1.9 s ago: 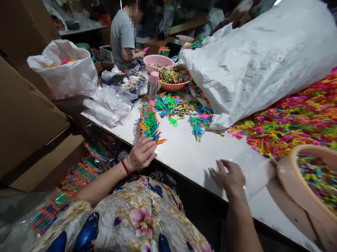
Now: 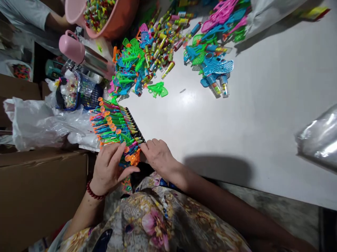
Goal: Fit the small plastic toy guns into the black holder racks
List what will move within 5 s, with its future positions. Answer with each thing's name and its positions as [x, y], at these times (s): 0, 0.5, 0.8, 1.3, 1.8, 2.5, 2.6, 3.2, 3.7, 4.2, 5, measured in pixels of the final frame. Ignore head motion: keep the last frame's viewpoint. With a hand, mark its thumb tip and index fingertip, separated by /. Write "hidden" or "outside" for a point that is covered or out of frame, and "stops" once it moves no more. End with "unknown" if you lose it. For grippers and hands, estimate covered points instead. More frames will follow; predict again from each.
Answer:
black rack filled with toy guns: [117, 130] [118, 131] [118, 130] [120, 133] [120, 133] [120, 135] [120, 135] [120, 138] [121, 140] [121, 138] [125, 136]
left hand: [137, 169]/[127, 145] [133, 161]/[126, 143] [127, 165]/[125, 150] [123, 178]/[123, 159] [121, 151]/[125, 144] [115, 154]/[119, 153] [115, 155]/[119, 153] [113, 159]/[118, 157] [111, 164]/[117, 152] [125, 174]/[114, 163] [121, 171]/[116, 169]
right hand: [145, 151]/[144, 151] [146, 150]/[144, 150] [145, 153]/[144, 154] [143, 150]/[143, 151] [143, 149]/[143, 152] [143, 149]/[144, 152] [143, 149]/[144, 152] [143, 151]/[144, 153] [146, 154]/[145, 157] [140, 153]/[141, 151] [120, 153]/[120, 150]

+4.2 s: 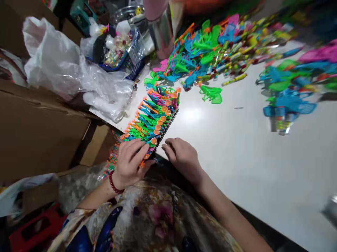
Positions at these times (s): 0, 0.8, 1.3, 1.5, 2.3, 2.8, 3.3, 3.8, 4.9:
black rack filled with toy guns: [152, 122] [146, 126] [144, 126] [144, 125] [151, 116] [151, 117] [151, 118] [153, 118] [152, 114]
left hand: [152, 160]/[151, 147] [145, 155]/[147, 152] [145, 156]/[147, 154] [144, 155]/[147, 154] [148, 137]/[141, 141] [152, 138]/[147, 139] [150, 135]/[143, 137] [152, 133]/[144, 132] [147, 130]/[144, 133]
right hand: [165, 146]/[165, 143] [152, 138]/[153, 135] [151, 138]/[151, 136] [150, 137]/[153, 136] [153, 134]/[148, 133] [154, 125]/[150, 128] [155, 123]/[151, 127] [154, 122]/[145, 124] [155, 139]/[150, 134]

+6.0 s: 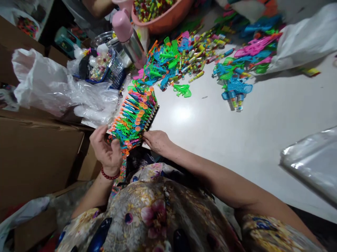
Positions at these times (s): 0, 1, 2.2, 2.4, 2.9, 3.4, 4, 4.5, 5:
black rack filled with toy guns: [134, 118] [158, 116] [161, 115] [162, 115] [165, 114] [164, 115] [161, 113] [160, 115] [154, 117]
left hand: [117, 141]/[107, 127] [139, 145]/[126, 118] [139, 145]/[138, 140] [139, 145]/[139, 140] [143, 145]/[143, 137] [144, 146]/[141, 137] [146, 142]/[144, 133] [147, 143]/[144, 130] [141, 155]/[139, 152]
right hand: [143, 139]/[144, 138] [154, 146]/[153, 140] [146, 134]/[148, 134] [145, 135]/[148, 134] [148, 136]/[148, 133] [149, 134]/[149, 133] [145, 131]/[143, 129] [206, 122]/[204, 123] [231, 106]/[232, 105]

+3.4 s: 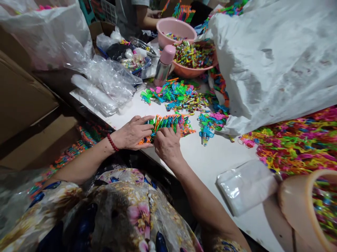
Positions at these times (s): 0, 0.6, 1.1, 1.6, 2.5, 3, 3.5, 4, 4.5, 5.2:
blue plastic toy gun: [205, 133] [205, 133] [205, 133] [207, 132] [180, 152] [174, 151] [170, 150] [160, 144] [162, 144] [155, 140]
left hand: [152, 145]/[150, 136] [154, 142]/[154, 134] [154, 143]/[157, 131] [152, 151]/[162, 147] [175, 163]/[173, 161] [165, 161]/[168, 161] [151, 151]/[155, 146] [156, 137]/[160, 136] [157, 137]/[160, 137] [157, 154]/[160, 136]
right hand: [156, 137]/[154, 136] [156, 133]/[154, 130] [194, 144]/[192, 144] [203, 140]/[203, 140] [172, 166]/[168, 165] [168, 159]/[168, 162] [164, 154]/[160, 150] [157, 146]/[155, 140] [158, 147]/[156, 141] [155, 146]/[152, 137]

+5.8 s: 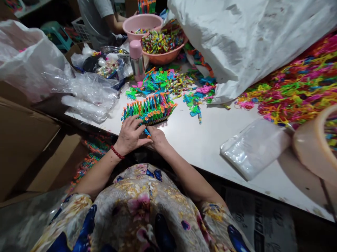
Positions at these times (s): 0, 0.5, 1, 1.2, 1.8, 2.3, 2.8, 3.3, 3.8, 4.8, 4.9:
black rack filled with toy guns: [149, 111] [149, 112] [150, 111] [151, 111] [149, 111] [150, 110] [155, 112] [158, 111] [158, 111] [169, 111] [167, 111]
blue plastic toy gun: [146, 131] [143, 129] [140, 126] [140, 126] [158, 145] [193, 127] stops
left hand: [151, 139]/[146, 128] [146, 133]/[144, 127] [140, 126]/[141, 124] [140, 127]/[142, 124] [158, 145]/[160, 144] [138, 123]/[138, 115] [157, 134]/[155, 122] [159, 120]/[168, 115] [162, 117]/[170, 110] [172, 136]/[169, 128] [167, 133]/[168, 128]
right hand: [143, 138]/[144, 131] [141, 117]/[138, 116] [144, 120]/[140, 119] [146, 120]/[141, 116] [158, 145]/[153, 142] [190, 131]/[197, 130] [156, 130]/[154, 129] [157, 127]/[156, 126] [158, 125]/[156, 125] [173, 125]/[172, 121] [170, 125]/[170, 120]

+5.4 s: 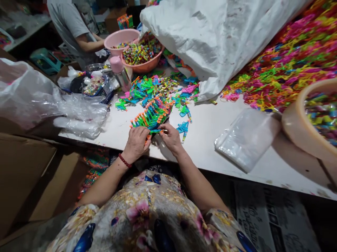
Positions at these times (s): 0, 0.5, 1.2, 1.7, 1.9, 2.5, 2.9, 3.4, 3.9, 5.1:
black rack filled with toy guns: [152, 118] [152, 117] [157, 114] [158, 114] [158, 114] [158, 113] [158, 113] [158, 113] [156, 114] [155, 112]
blue plastic toy gun: [183, 128] [183, 128] [183, 128] [182, 129] [183, 130] [168, 132] [162, 132] [161, 133] [159, 133] [154, 128]
left hand: [149, 136]/[151, 134] [150, 135]/[150, 133] [153, 134]/[154, 129] [151, 133]/[154, 127] [151, 133]/[154, 127] [152, 132]/[154, 129] [152, 132]/[153, 127] [151, 134]/[156, 128] [162, 139]/[155, 130] [146, 128]/[148, 129]
right hand: [159, 131]/[157, 130] [154, 129]/[155, 130] [155, 126]/[156, 123] [183, 133]/[186, 132] [185, 135]/[185, 133] [162, 136]/[162, 135] [158, 133]/[157, 131] [159, 136]/[156, 132] [153, 137]/[154, 131] [157, 130]/[156, 126]

